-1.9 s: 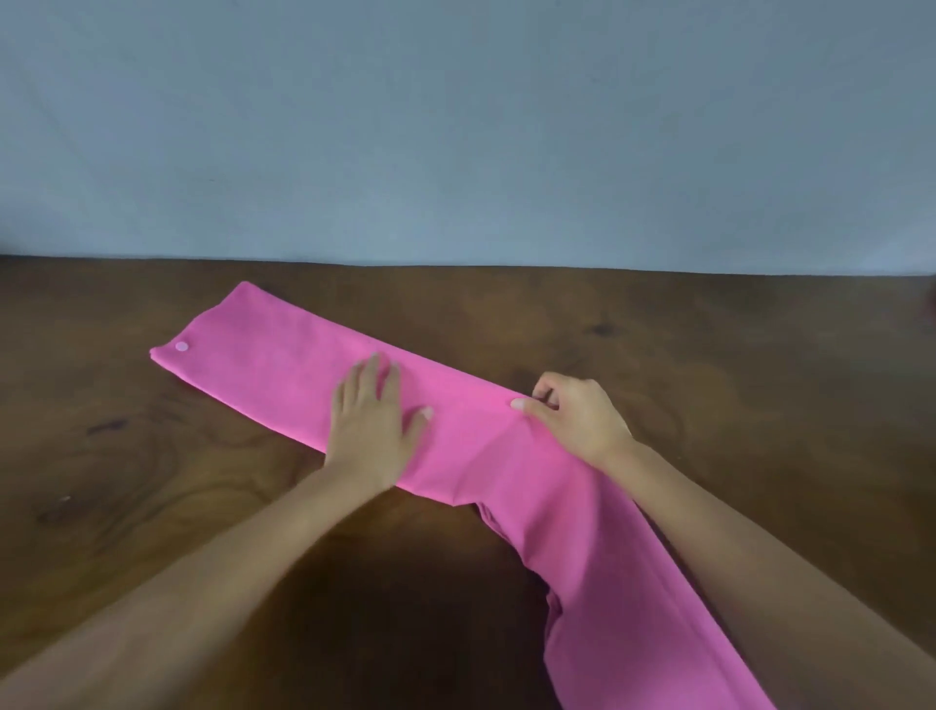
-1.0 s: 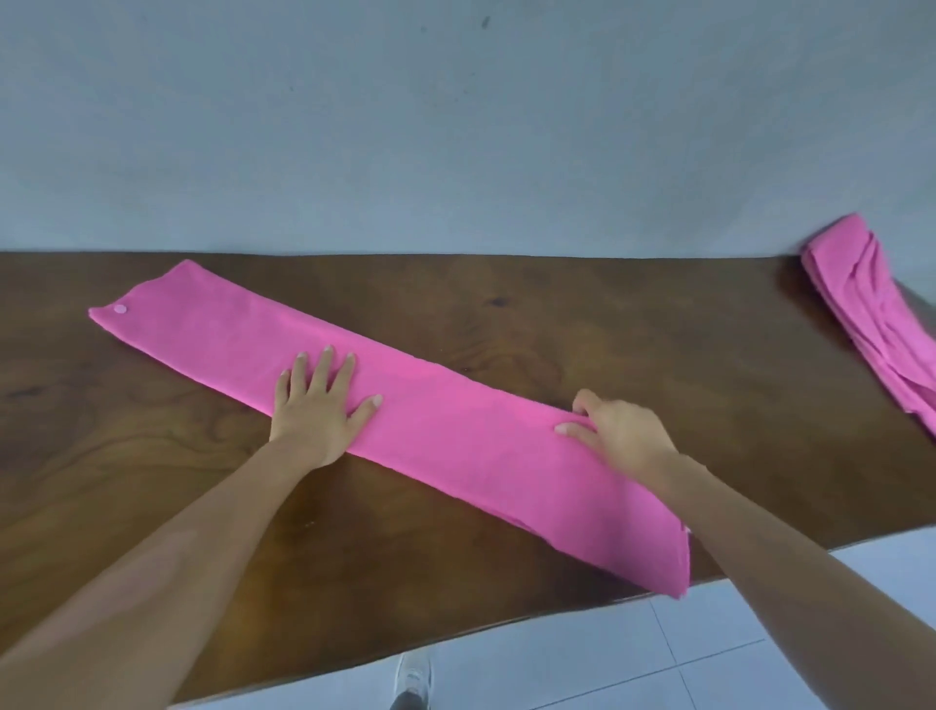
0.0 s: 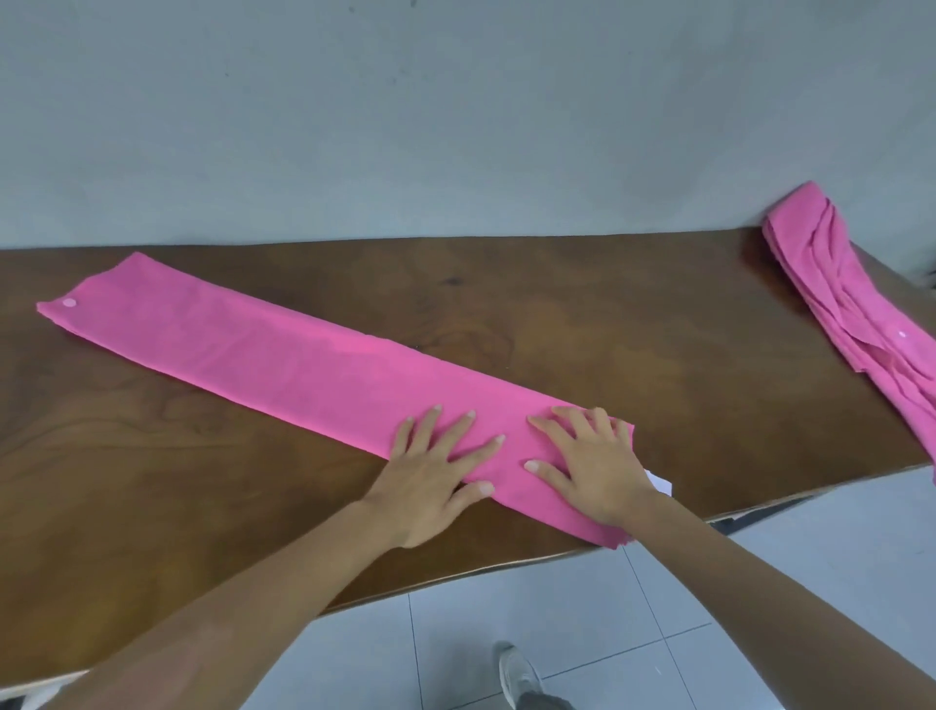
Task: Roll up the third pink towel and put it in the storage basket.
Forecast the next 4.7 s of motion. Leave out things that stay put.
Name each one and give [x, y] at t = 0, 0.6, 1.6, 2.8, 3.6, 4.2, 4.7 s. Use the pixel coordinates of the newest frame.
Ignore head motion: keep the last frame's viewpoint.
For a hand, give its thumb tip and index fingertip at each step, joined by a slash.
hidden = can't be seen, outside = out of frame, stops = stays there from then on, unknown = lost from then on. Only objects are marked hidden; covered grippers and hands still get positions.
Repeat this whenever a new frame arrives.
pink towel: [358, 388] [358, 388] [398, 416] [392, 413] [413, 422] stops
left hand: [491, 482]/[500, 431] [527, 440]/[491, 394] [640, 510]/[588, 492] [612, 503]/[611, 492] [653, 513]/[624, 501] [645, 505]/[622, 490] [614, 496]/[621, 488]
right hand: [530, 458]/[534, 416] [546, 422]/[517, 401] [593, 429]/[578, 401] [622, 447]/[613, 439] [649, 445]/[626, 458] [652, 448]/[626, 461] [636, 444]/[632, 449]

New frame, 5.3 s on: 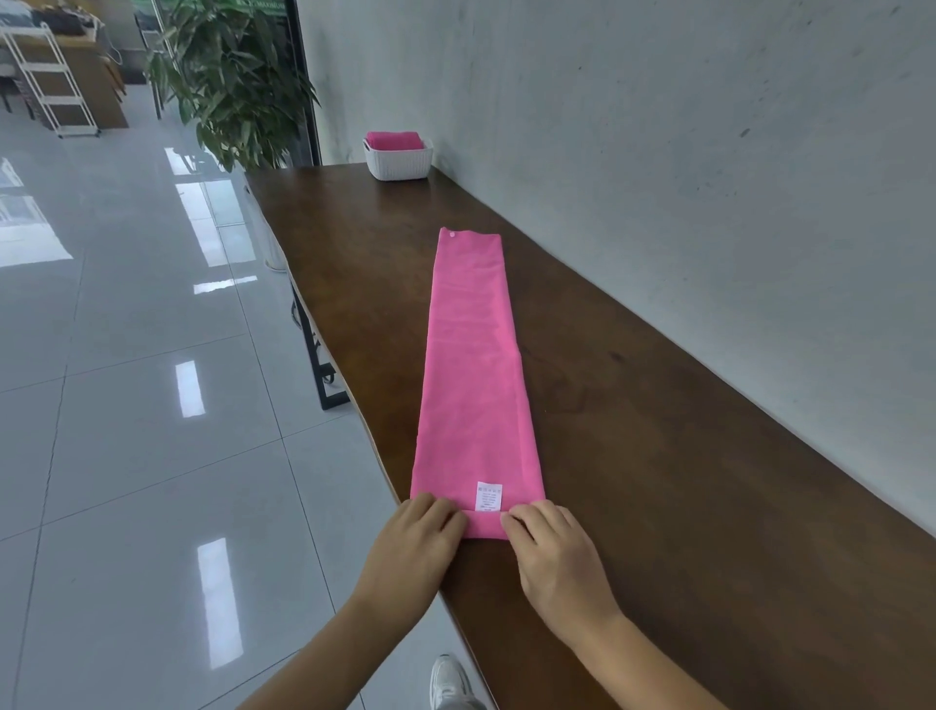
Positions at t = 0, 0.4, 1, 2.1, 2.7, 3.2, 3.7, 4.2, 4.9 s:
pink towel: [474, 384] [475, 382] [478, 382] [473, 384] [473, 399] [473, 390] [471, 403] [470, 394] [468, 415]
left hand: [453, 552]/[462, 534] [456, 536]/[467, 519] [450, 537]/[460, 522] [465, 524]/[459, 496] [452, 502]/[454, 503] [448, 517]/[455, 492] [443, 497]/[448, 499] [456, 510]/[446, 480] [446, 500]/[439, 505]
right hand: [515, 532]/[502, 529] [528, 534]/[504, 516] [519, 529]/[513, 513] [506, 525]/[514, 502] [507, 503]/[508, 512] [510, 525]/[508, 495] [504, 505]/[497, 485] [514, 500]/[511, 488] [510, 504]/[501, 508]

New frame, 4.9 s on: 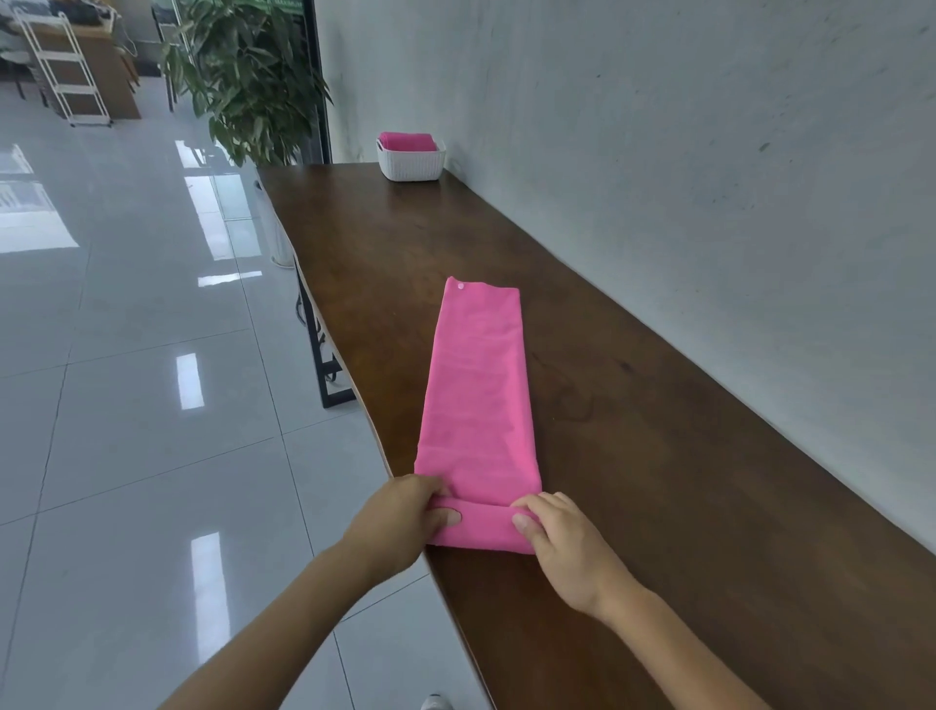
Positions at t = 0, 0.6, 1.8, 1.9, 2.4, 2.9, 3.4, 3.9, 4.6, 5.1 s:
pink towel: [478, 420] [478, 408] [477, 411] [476, 419] [476, 444] [476, 427] [481, 453] [480, 437] [480, 458] [478, 466]
left hand: [454, 505]/[447, 510] [465, 504]/[451, 482] [461, 484]/[455, 464] [459, 489]/[453, 475] [448, 504]/[447, 492] [466, 478]/[439, 481] [446, 486]/[451, 478] [459, 453]/[434, 459] [453, 483]/[432, 458] [456, 466]/[433, 485]
right hand: [518, 511]/[509, 515] [508, 522]/[526, 479] [517, 489]/[529, 468] [510, 517]/[529, 475] [519, 518]/[528, 507] [511, 475]/[526, 479] [510, 521]/[515, 493] [504, 485]/[523, 452] [506, 490]/[515, 489] [524, 481]/[532, 478]

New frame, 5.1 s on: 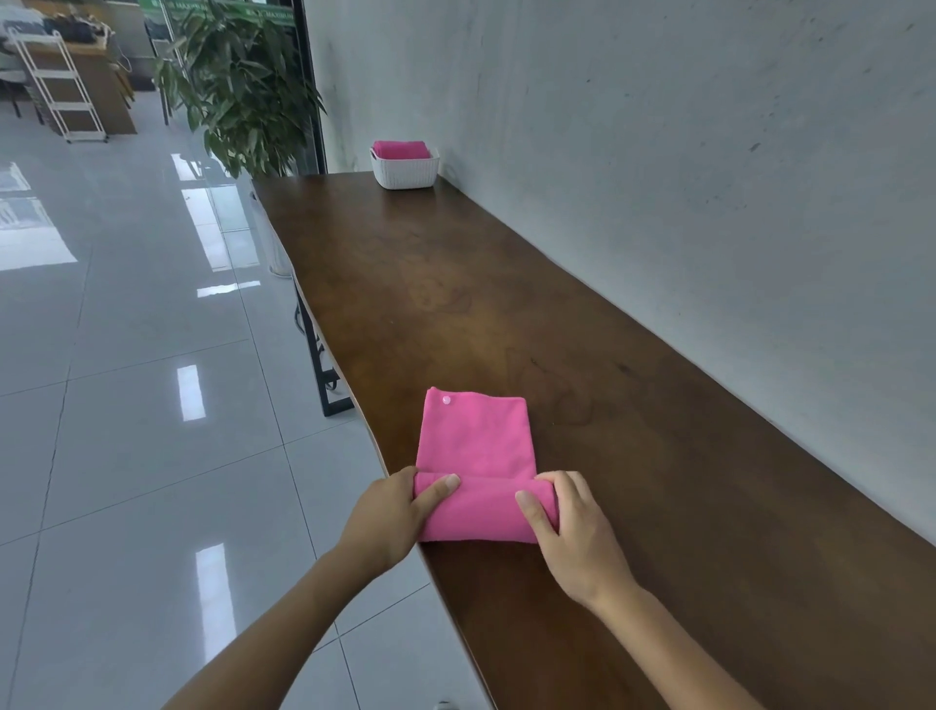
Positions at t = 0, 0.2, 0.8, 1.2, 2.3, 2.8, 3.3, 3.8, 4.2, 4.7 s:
pink towel: [478, 474] [481, 506] [477, 491] [483, 510] [489, 523] [499, 523] [488, 530] [433, 537] [400, 553] [394, 552]
left hand: [456, 476]/[433, 494] [453, 495]/[414, 534] [451, 459]/[426, 500] [450, 491]/[435, 506] [523, 545]/[484, 493] [539, 532]/[483, 501] [529, 520]/[487, 482] [440, 474]/[439, 466] [409, 484]/[392, 464] [425, 502]/[399, 483]
right hand: [525, 489]/[532, 485] [529, 510]/[539, 524] [522, 474]/[527, 490] [522, 486]/[538, 526] [528, 470]/[524, 503] [542, 490]/[529, 486] [541, 443]/[516, 476] [479, 536]/[474, 529] [509, 503]/[507, 544] [447, 509]/[427, 489]

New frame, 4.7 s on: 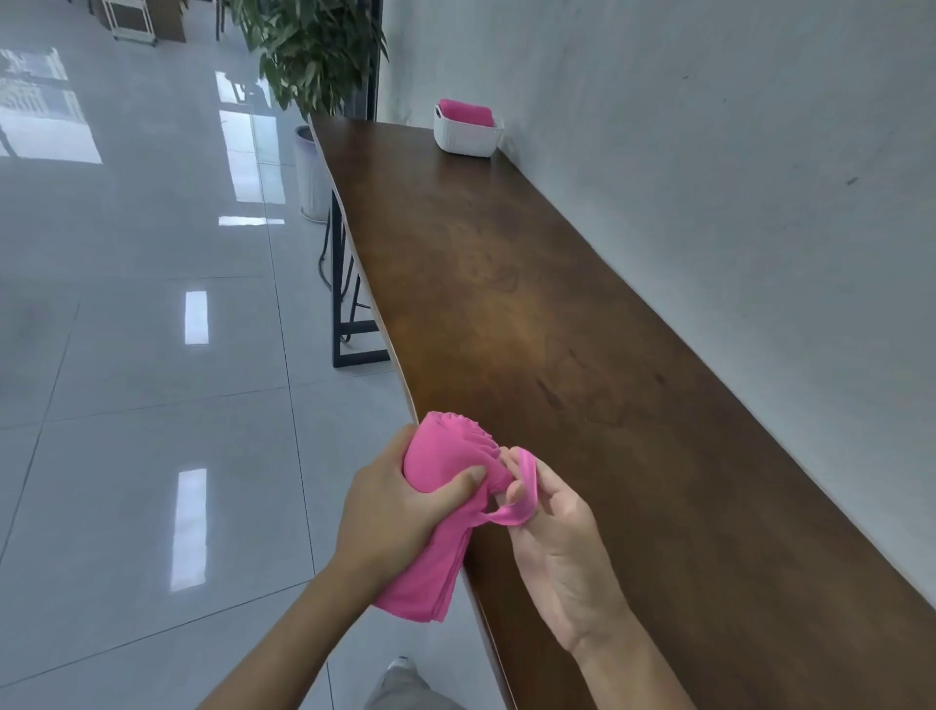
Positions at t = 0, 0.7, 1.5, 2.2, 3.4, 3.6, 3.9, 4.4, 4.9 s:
pink towel: [442, 512] [397, 395] [349, 267] [260, 172] [389, 98] [404, 91] [428, 87] [469, 100] [472, 105]
left hand: [481, 470]/[448, 446] [409, 340]/[417, 365] [335, 263]/[352, 244] [239, 148]/[261, 136] [373, 88]/[383, 91] [382, 84]/[401, 91] [409, 79]/[426, 86] [454, 108]/[474, 84] [466, 114]/[479, 97]
right hand: [506, 482]/[481, 458] [429, 341]/[431, 337] [367, 216]/[366, 255] [251, 135]/[268, 164] [394, 88]/[418, 82] [415, 68]/[437, 81] [448, 76]/[459, 87] [450, 104]/[457, 105] [448, 120]/[451, 124]

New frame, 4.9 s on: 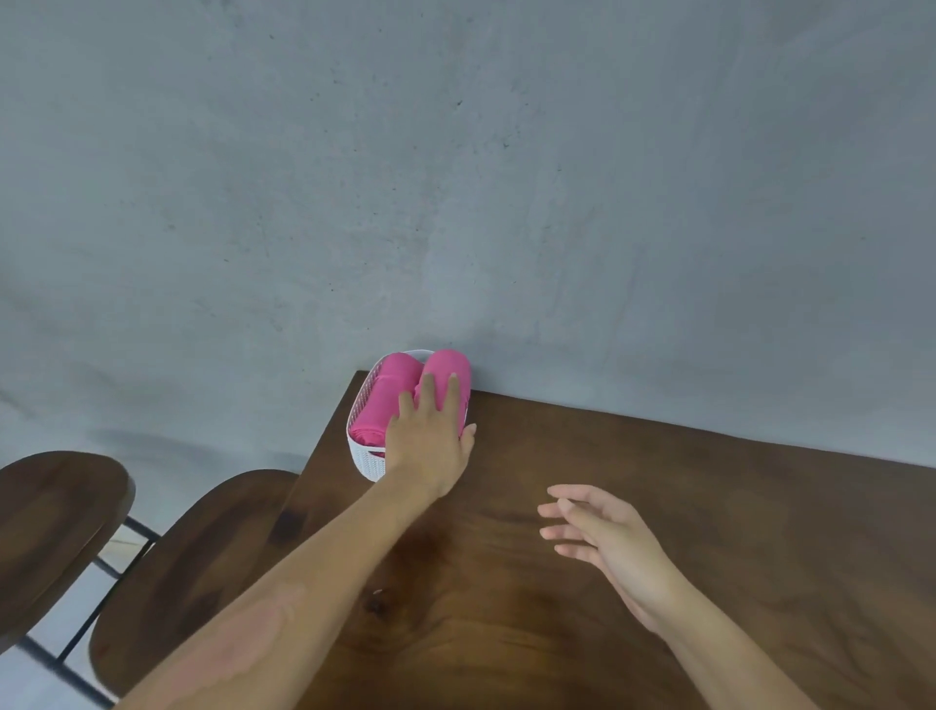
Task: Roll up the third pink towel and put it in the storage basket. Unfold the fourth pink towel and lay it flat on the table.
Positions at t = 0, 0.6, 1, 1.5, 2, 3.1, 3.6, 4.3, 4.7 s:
left hand: [470, 422]/[449, 373] [559, 577]/[554, 536] outside/[694, 709] outside outside outside outside outside outside
right hand: [565, 502]/[551, 493] [668, 597]/[654, 581] outside outside outside outside outside outside outside

